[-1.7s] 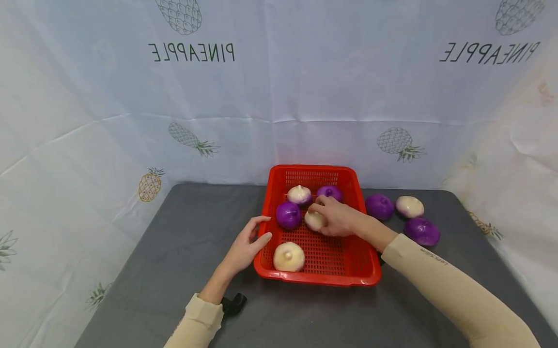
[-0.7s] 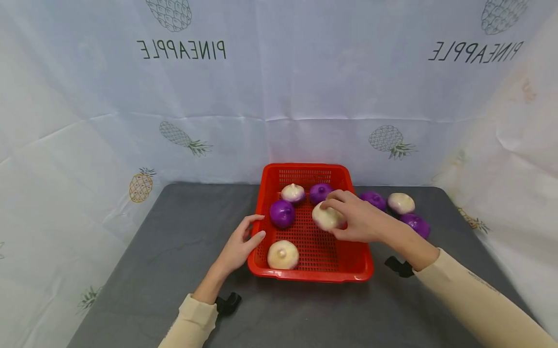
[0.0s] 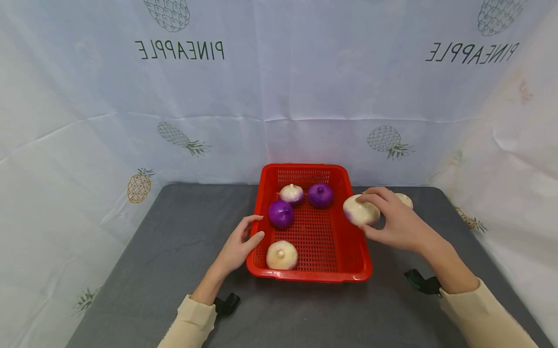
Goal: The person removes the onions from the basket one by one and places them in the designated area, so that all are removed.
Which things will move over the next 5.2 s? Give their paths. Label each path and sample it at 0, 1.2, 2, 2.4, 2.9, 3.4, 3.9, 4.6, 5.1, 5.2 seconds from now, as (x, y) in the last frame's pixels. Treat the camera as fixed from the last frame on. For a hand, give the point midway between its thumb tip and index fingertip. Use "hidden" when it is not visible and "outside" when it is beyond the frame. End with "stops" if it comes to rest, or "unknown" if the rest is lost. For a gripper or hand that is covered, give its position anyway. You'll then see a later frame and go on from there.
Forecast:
cream-white onion: (361, 211) (380, 223) stops
left hand: (262, 228) (262, 228) (262, 228) (262, 229) (262, 228) (262, 228) (262, 229) (283, 244) (287, 256) (287, 258)
right hand: (363, 217) (380, 228) (378, 230) (379, 224) (361, 230) (354, 239) stops

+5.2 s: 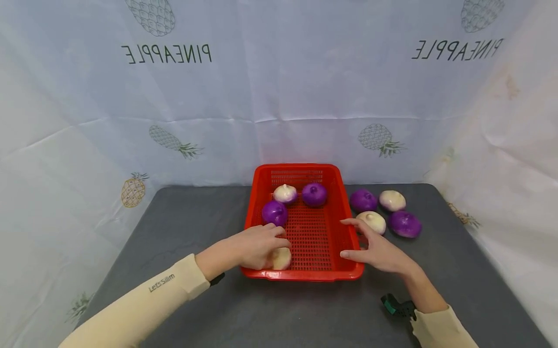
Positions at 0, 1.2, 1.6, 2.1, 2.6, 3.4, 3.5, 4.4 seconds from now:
cream-white onion: (276, 256) (278, 245) (277, 238) (272, 226) (261, 197) (236, 190) (238, 191) (237, 205)
left hand: (280, 258) (284, 255) (283, 249) (277, 235) (265, 203) (243, 192) (243, 194) (244, 206)

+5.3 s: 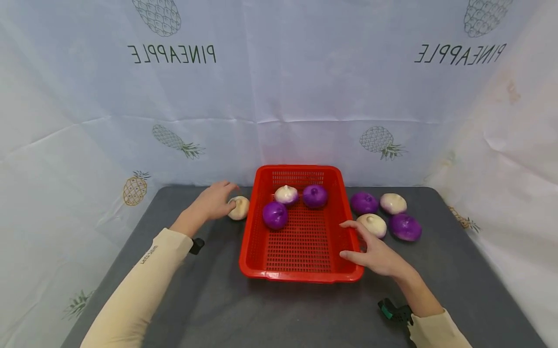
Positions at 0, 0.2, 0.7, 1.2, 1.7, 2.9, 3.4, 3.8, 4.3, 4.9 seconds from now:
purple onion: (276, 216) (276, 216) (276, 216) (276, 216) (277, 215) (284, 215) (277, 203) (258, 190) (232, 184) (215, 192)
left hand: (235, 198) (238, 195) (260, 195) (280, 210) (288, 218) (291, 219) (281, 208) (262, 193) (237, 187) (220, 195)

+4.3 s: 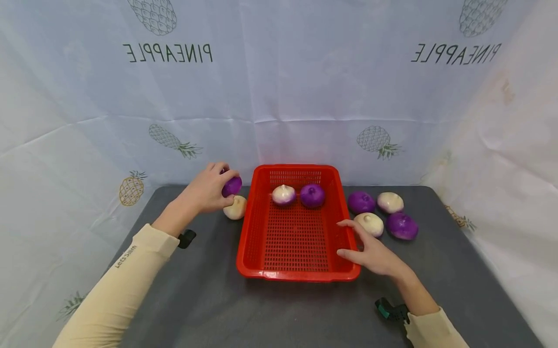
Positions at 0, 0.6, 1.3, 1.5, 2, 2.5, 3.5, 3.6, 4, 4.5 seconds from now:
purple onion: (229, 184) (212, 191) (211, 203) stops
left hand: (234, 187) (217, 195) (216, 207) (217, 208) (217, 205) (227, 191) (290, 172) (295, 172) (314, 173) (324, 189)

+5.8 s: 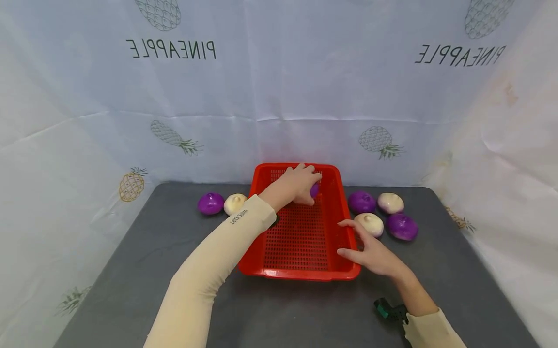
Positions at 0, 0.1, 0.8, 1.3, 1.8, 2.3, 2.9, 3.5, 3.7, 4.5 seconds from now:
purple onion: (310, 189) (306, 190) (280, 180) (260, 180) (241, 188) (228, 204) (229, 225) (230, 227) stops
left hand: (318, 191) (317, 193) (289, 184) (265, 181) (244, 190) (231, 207) (234, 229) (236, 229) (234, 223) (258, 199)

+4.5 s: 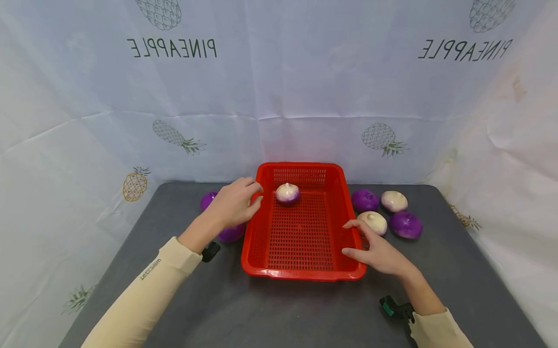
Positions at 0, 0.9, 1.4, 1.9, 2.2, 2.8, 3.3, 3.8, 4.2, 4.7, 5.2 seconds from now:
white onion with purple base: (288, 193) (288, 193) (288, 193) (289, 192) (289, 192) (291, 184) (291, 184) (271, 187) (245, 192) (216, 196) (205, 210)
left hand: (260, 198) (290, 171) (298, 176) (298, 187) (299, 191) (302, 186) (300, 188) (277, 193) (252, 196) (223, 200) (212, 213)

